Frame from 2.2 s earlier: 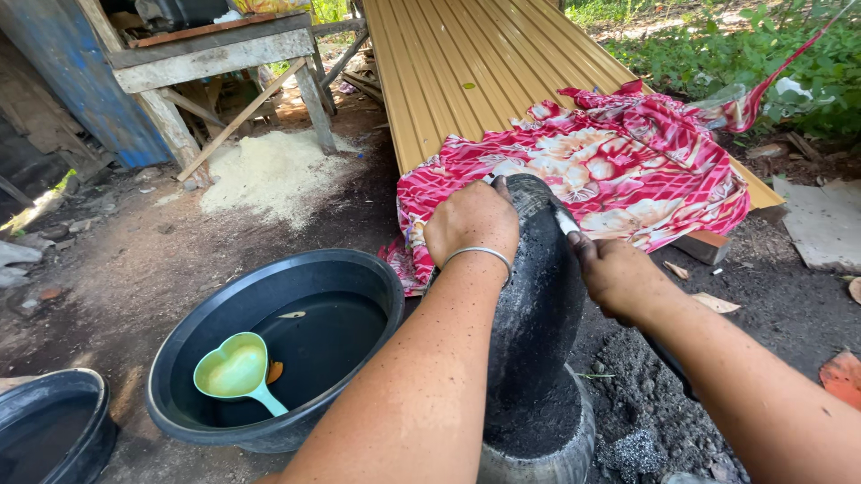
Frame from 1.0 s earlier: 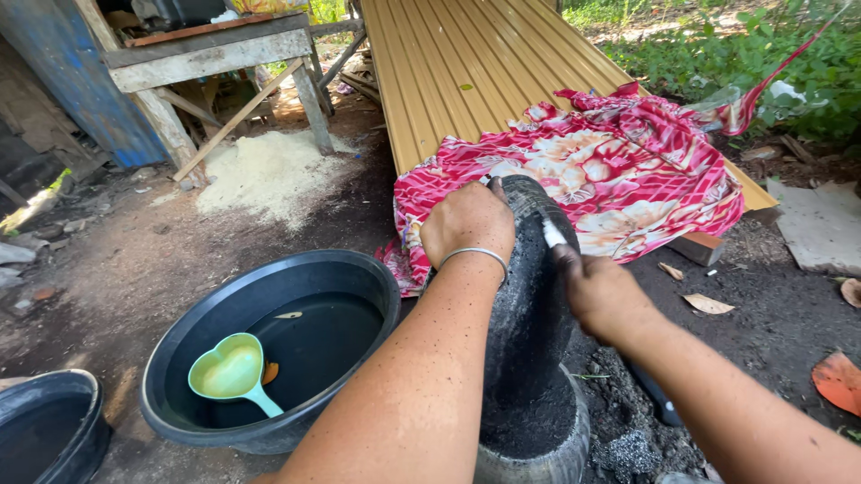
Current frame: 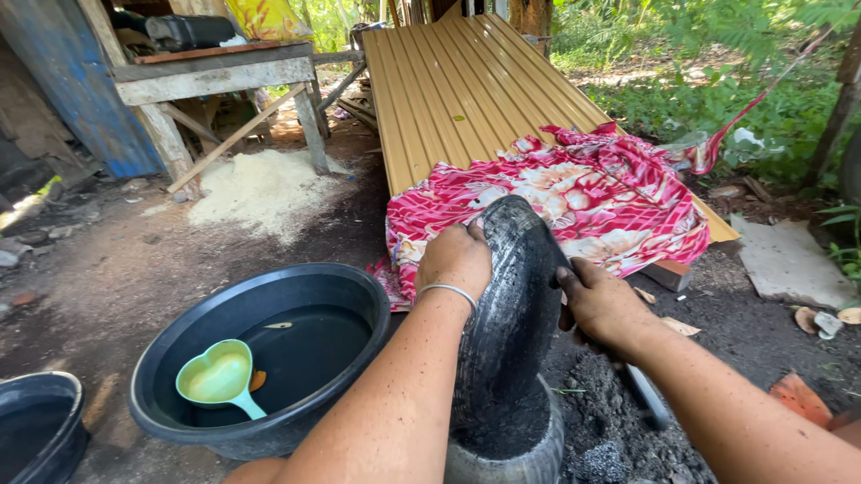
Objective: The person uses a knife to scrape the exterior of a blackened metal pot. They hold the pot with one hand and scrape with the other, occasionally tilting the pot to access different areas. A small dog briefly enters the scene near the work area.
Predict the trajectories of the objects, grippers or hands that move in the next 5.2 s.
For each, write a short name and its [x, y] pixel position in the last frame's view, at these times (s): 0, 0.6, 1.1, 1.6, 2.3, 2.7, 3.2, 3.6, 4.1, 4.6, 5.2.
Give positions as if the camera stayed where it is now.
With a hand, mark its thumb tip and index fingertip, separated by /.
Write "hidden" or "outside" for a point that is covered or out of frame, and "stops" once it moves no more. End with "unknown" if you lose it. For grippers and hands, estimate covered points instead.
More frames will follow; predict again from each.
blackened metal pot: [511, 307] [535, 305] [550, 301] [557, 302] [555, 301] [549, 301] [549, 300] [549, 300] [558, 299] [566, 301] [558, 311]
black-handled knife: [605, 327] [599, 295] [624, 279] [631, 289] [620, 307] [609, 299] [612, 282] [617, 285] [628, 282] [633, 281] [635, 296]
left hand: [477, 222]/[472, 244] [509, 210]/[500, 234] [526, 211]/[510, 228] [539, 210]/[523, 229] [539, 210]/[521, 231] [534, 206]/[515, 228] [527, 209]/[509, 230] [528, 209]/[513, 228] [538, 205]/[523, 227] [546, 210]/[531, 231] [541, 215]/[532, 238]
right hand: [562, 273]/[563, 286] [569, 244]/[593, 279] [581, 229]/[603, 282] [595, 238]/[616, 276] [584, 246]/[607, 294] [573, 243]/[605, 286] [572, 235]/[598, 266] [582, 235]/[615, 271] [600, 242]/[618, 289] [606, 236]/[628, 280] [597, 241]/[622, 278]

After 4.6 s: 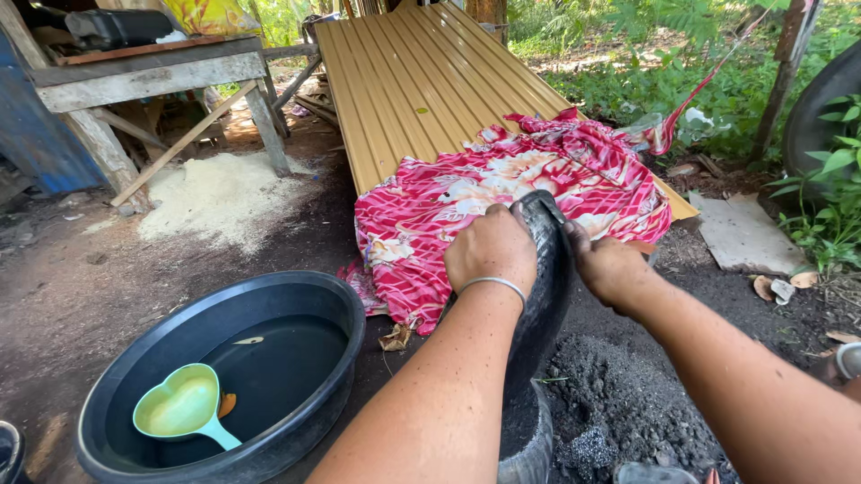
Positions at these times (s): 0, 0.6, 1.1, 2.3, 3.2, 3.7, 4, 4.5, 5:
blackened metal pot: [541, 298] [533, 309] [516, 307] [528, 299] [538, 299] [542, 300] [542, 300] [541, 295] [560, 292]
black-handled knife: [603, 272] [607, 287] [594, 296] [600, 270] [613, 273] [612, 260] [607, 260] [610, 253] [632, 253]
left hand: [515, 206]/[501, 228] [511, 211]/[502, 235] [482, 205]/[480, 229] [493, 200]/[493, 228] [509, 203]/[506, 233] [513, 201]/[509, 232] [514, 201]/[513, 234] [516, 204]/[513, 236] [531, 205]/[525, 235]
right hand: [574, 228]/[597, 271] [567, 234]/[592, 270] [549, 257]/[573, 277] [548, 229]/[579, 270] [560, 235]/[599, 272] [568, 231]/[600, 280] [567, 228]/[597, 272] [577, 221]/[606, 258] [580, 221]/[613, 254]

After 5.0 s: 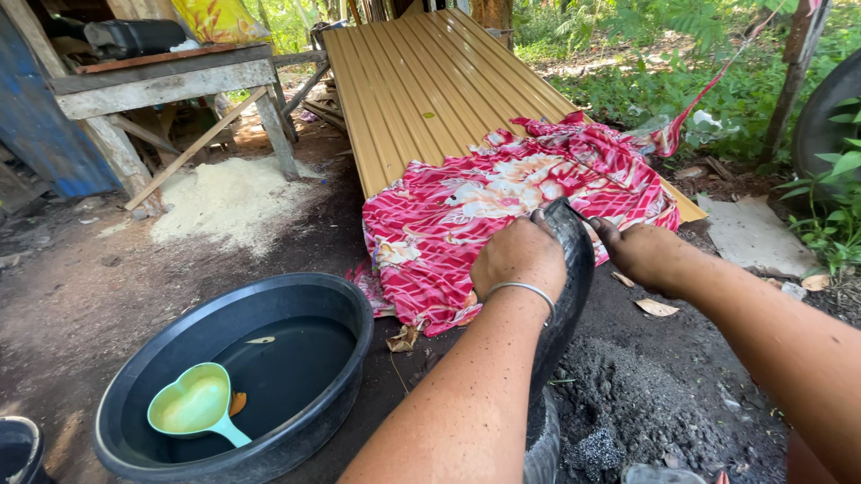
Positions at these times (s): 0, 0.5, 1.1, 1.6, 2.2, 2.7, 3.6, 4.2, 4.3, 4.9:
blackened metal pot: [565, 296] [556, 300] [540, 303] [537, 301] [528, 304] [529, 313] [524, 314] [513, 313] [517, 310] [509, 313]
black-handled knife: [638, 255] [635, 259] [680, 358] [665, 364] [615, 324] [617, 324] [616, 313] [607, 321] [603, 315] [581, 289]
left hand: [535, 208]/[529, 238] [532, 211]/[527, 241] [517, 206]/[508, 235] [509, 204]/[495, 229] [498, 212]/[485, 239] [520, 210]/[499, 229] [523, 214]/[504, 236] [509, 210]/[490, 233] stops
right hand: [585, 223]/[619, 257] [595, 220]/[629, 273] [685, 279]/[678, 321] [644, 315]/[635, 330] [585, 263]/[589, 299] [597, 271]/[589, 302] [591, 252]/[591, 292] [581, 265]/[591, 299] [575, 256]/[578, 295] [557, 244]/[565, 270]

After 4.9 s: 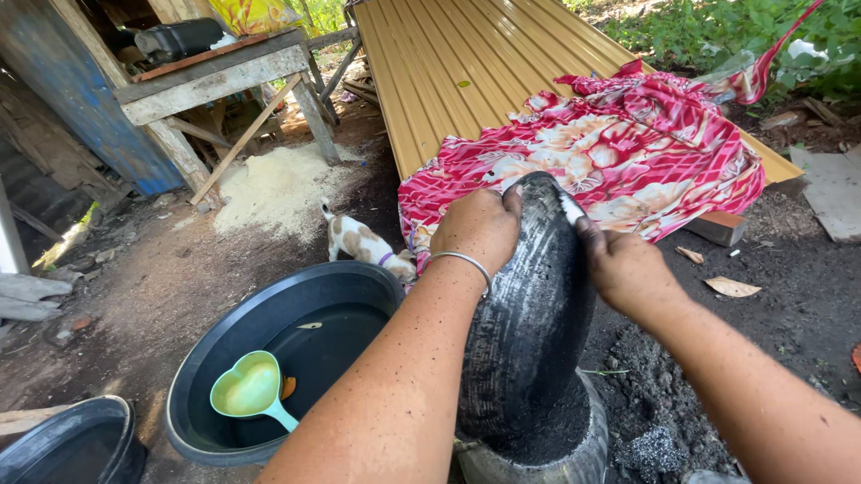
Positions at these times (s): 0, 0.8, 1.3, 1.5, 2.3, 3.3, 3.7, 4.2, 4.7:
blackened metal pot: [527, 307] [535, 306] [542, 305] [542, 309] [522, 315] [496, 307] [498, 305] stops
black-handled knife: [622, 273] [626, 275] [638, 259] [637, 264] [607, 301] [666, 300] [637, 316] [634, 316] [623, 300]
left hand: [521, 188]/[502, 224] [520, 188]/[507, 226] [529, 180]/[516, 214] [523, 180]/[512, 213] [488, 185]/[483, 220] [444, 186]/[444, 216] [471, 185]/[464, 222] [475, 183]/[467, 222] [480, 183]/[474, 220]
right hand: [590, 223]/[603, 251] [591, 226]/[606, 247] [603, 215]/[627, 240] [600, 224]/[623, 251] [561, 255]/[579, 286] [627, 233]/[637, 273] [600, 262]/[605, 288] [604, 268]/[599, 290] [578, 265]/[590, 262]

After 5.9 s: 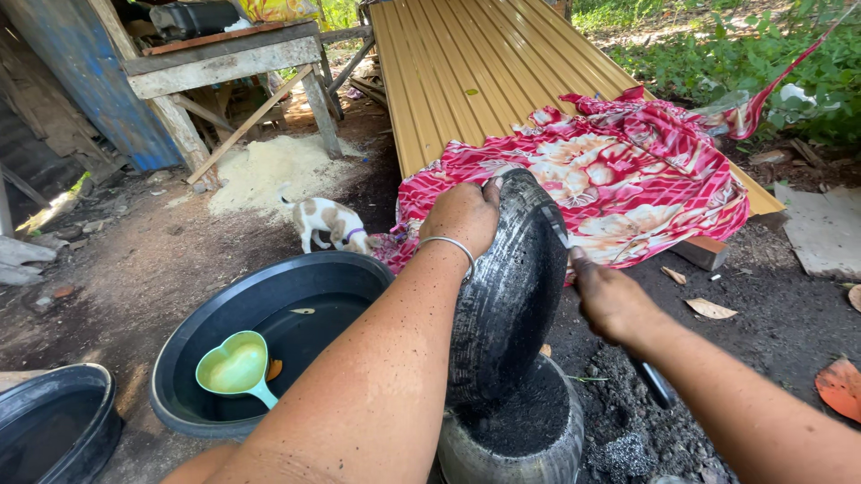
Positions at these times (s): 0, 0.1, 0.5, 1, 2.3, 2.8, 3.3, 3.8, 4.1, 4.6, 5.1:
blackened metal pot: [509, 289] [507, 290] [516, 291] [511, 295] [382, 267] [432, 323] [426, 325] [413, 343] [403, 348] [394, 352] [411, 363]
black-handled knife: [608, 312] [587, 308] [589, 296] [553, 232] [384, 192] [458, 270] [451, 287] [440, 295] [434, 297] [435, 304] [450, 297]
left hand: [498, 180]/[482, 213] [502, 176]/[483, 212] [508, 174]/[496, 213] [549, 204]/[489, 231] [338, 181]/[327, 198] [428, 244]/[412, 262] [426, 263]/[409, 286] [412, 267]/[396, 290] [401, 271]/[387, 296] [404, 268]/[387, 289] [418, 262]/[397, 287]
right hand: [574, 248]/[584, 275] [560, 257]/[586, 267] [559, 247]/[578, 281] [547, 243]/[568, 243] [630, 354]/[627, 360] [613, 373]/[625, 372] [575, 365]/[581, 359] [526, 210]/[533, 205] [516, 144]/[515, 145] [475, 249]/[480, 239] [597, 306]/[595, 307]

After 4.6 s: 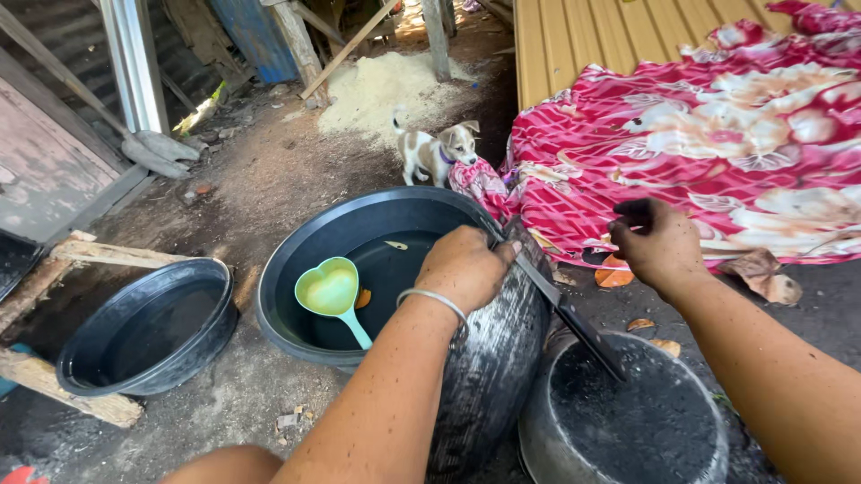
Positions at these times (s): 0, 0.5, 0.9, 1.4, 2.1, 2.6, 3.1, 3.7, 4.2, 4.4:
blackened metal pot: [491, 350] [512, 371] [527, 363] [527, 352] [504, 351] [480, 343] [492, 358] [556, 312] [612, 349] [615, 354]
black-handled knife: [554, 298] [581, 297] [583, 298] [575, 299] [548, 289] [528, 307] [551, 299] [627, 256] [789, 322] [843, 338]
left hand: [520, 245]/[491, 266] [543, 242]/[507, 268] [550, 253]/[519, 277] [550, 258]/[519, 281] [513, 250]/[491, 275] [476, 262]/[456, 282] [505, 247]/[482, 273] [583, 192]/[556, 206] [677, 205]/[614, 232] [690, 215]/[630, 235]
right hand: [614, 223]/[623, 209] [790, 330]/[783, 329] [820, 451]/[853, 468] outside/[724, 470] [717, 154]/[731, 150] [517, 104]/[533, 56] [558, 232]/[558, 233] [636, 279]/[637, 252] [770, 349]/[773, 309] [840, 356]/[829, 327]

